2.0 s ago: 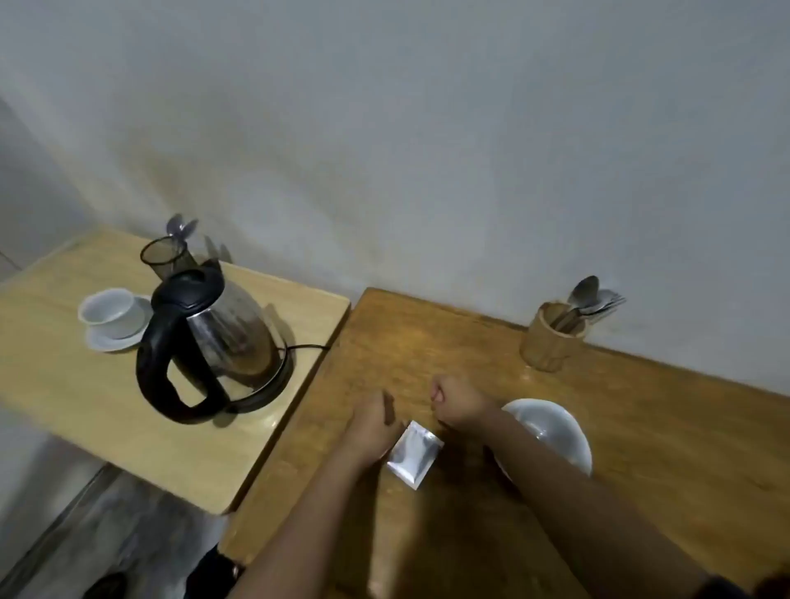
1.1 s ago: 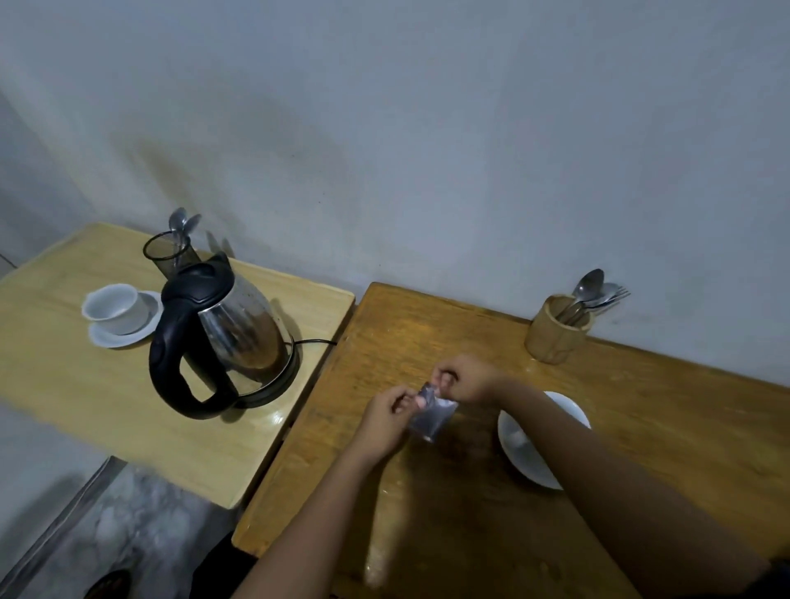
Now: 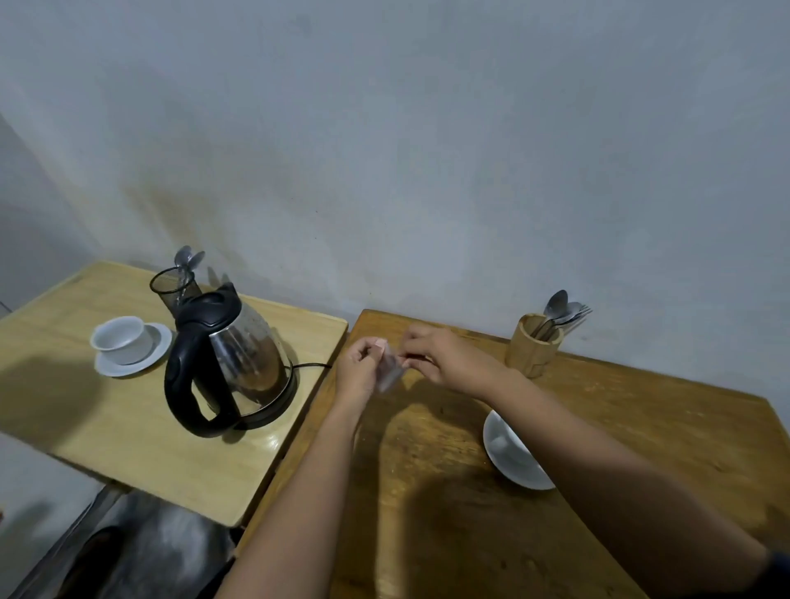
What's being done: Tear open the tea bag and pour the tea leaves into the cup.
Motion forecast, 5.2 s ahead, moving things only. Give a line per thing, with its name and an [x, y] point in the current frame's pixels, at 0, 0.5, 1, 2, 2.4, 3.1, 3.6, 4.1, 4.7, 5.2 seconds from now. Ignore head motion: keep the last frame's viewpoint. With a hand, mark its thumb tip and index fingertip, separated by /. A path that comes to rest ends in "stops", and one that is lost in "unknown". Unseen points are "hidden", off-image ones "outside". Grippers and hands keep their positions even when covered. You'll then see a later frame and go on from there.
silver foil tea sachet: [389, 368] [359, 349] [357, 346] [491, 353] [559, 382] [552, 421] [542, 413] stops
narrow silver foil strip: hidden hidden [405, 418] [420, 444] stops
left hand: [384, 346]/[391, 356] [352, 327]/[359, 340] [348, 325]/[353, 325] [479, 330]/[487, 336] [551, 380]/[547, 361] [526, 406]/[533, 410] [518, 406]/[524, 410] [520, 403]/[529, 412] stops
right hand: [404, 360]/[400, 364] [385, 354]/[381, 361] [423, 408]/[414, 405] [493, 376]/[493, 383] [578, 389]/[573, 388] [562, 402]/[554, 405] [562, 400]/[559, 411] [552, 402]/[565, 421] [545, 404]/[544, 403] [555, 410]/[550, 415]

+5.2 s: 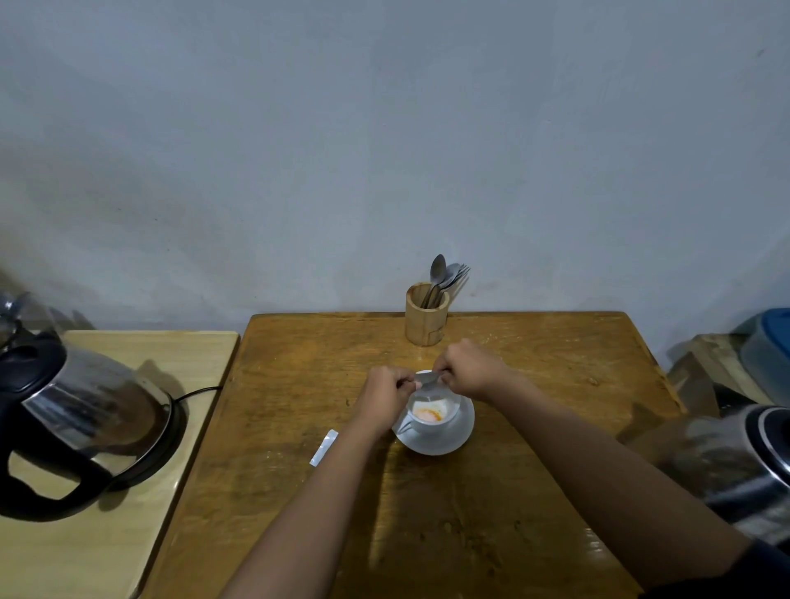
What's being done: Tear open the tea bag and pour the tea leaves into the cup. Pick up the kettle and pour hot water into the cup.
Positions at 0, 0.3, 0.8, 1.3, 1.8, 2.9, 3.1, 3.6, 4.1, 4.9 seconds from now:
silver foil tea sachet: [430, 384] [429, 382] [406, 369] [306, 431] [316, 448] stops
steel electric kettle with black handle: [728, 475] [728, 475] [728, 475] [728, 475] [728, 475] [728, 475] [728, 475] [770, 517] [760, 472] [547, 398]
left hand: [417, 382]/[421, 388] [418, 382]/[423, 389] [396, 374]/[399, 381] [294, 442]/[296, 440] [306, 462]/[300, 432] [404, 413]/[406, 415] [407, 413]/[410, 415] [398, 420]/[409, 414] [412, 425]/[410, 412] [404, 414]/[410, 406]
right hand: [443, 378]/[440, 383] [440, 379]/[442, 382] [423, 371]/[419, 370] [326, 430]/[324, 429] [330, 448]/[330, 433] outside outside outside outside [553, 307]/[574, 337]

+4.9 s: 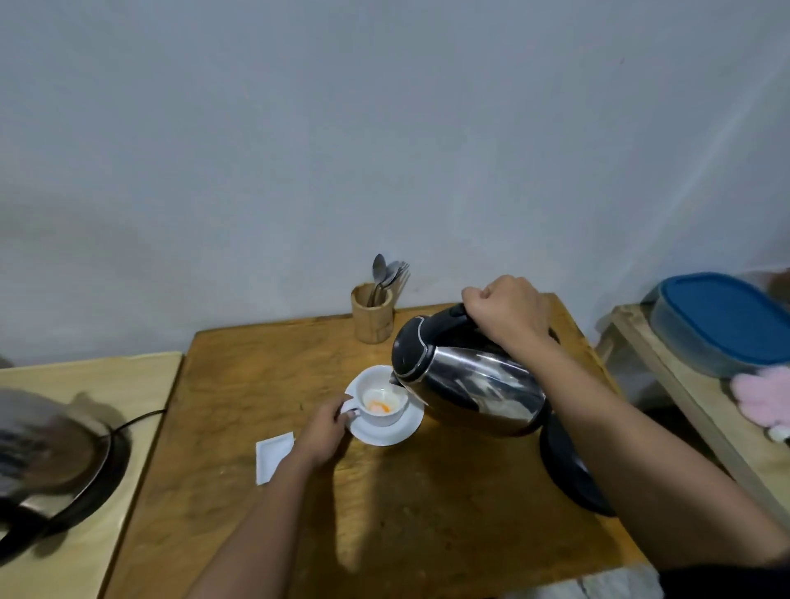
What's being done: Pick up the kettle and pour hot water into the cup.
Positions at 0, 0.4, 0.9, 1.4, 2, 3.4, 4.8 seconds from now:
steel electric kettle with black handle: [475, 373] [467, 363] [470, 361] [473, 358] [473, 358] [476, 353] [549, 374]
right hand: [474, 291]/[492, 315] [437, 289]/[458, 311] [431, 292]/[453, 316] [435, 289]/[456, 313] [432, 290]/[452, 313] [429, 288]/[449, 313] [652, 340]/[632, 360]

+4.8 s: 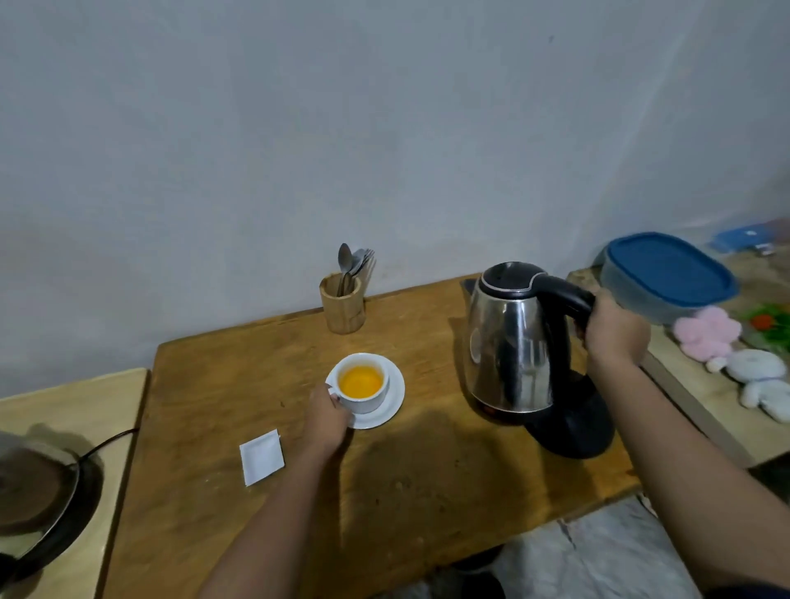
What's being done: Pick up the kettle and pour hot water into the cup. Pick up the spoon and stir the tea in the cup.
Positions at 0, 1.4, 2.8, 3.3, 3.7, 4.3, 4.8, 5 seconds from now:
steel electric kettle with black handle: [518, 343] [604, 385] hidden hidden hidden [598, 359] stops
metal spoon: [343, 274] [343, 274] [344, 268] [344, 268] [306, 240] [380, 349] [354, 354] [357, 353]
right hand: [603, 292]/[589, 313] [731, 412]/[703, 425] [345, 284]/[344, 287] [342, 284]/[339, 289] [315, 245]/[315, 248] [391, 334]/[395, 342] [357, 341]/[352, 349] [362, 348]/[359, 355]

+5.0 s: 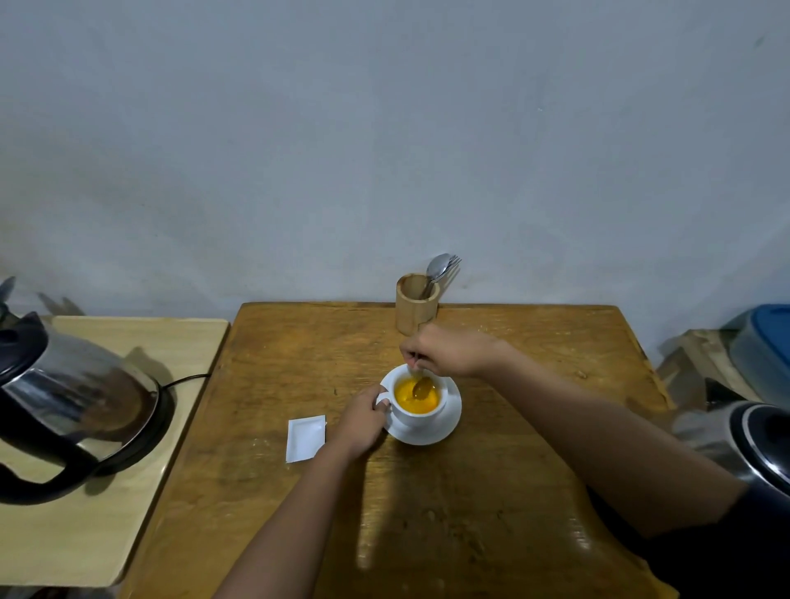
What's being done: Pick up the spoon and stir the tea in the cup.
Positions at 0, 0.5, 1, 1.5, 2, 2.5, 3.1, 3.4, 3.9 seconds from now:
metal spoon: [420, 368] [413, 369] [420, 380] [424, 369] [415, 369] [418, 379] [434, 382] [431, 376] [473, 347]
right hand: [426, 364]/[421, 370] [415, 357]/[411, 361] [417, 365]/[413, 368] [423, 357]/[420, 360] [413, 357]/[410, 361] [417, 363]/[415, 368] [433, 368]/[428, 371] [435, 368]/[430, 370] [508, 341]/[505, 339]

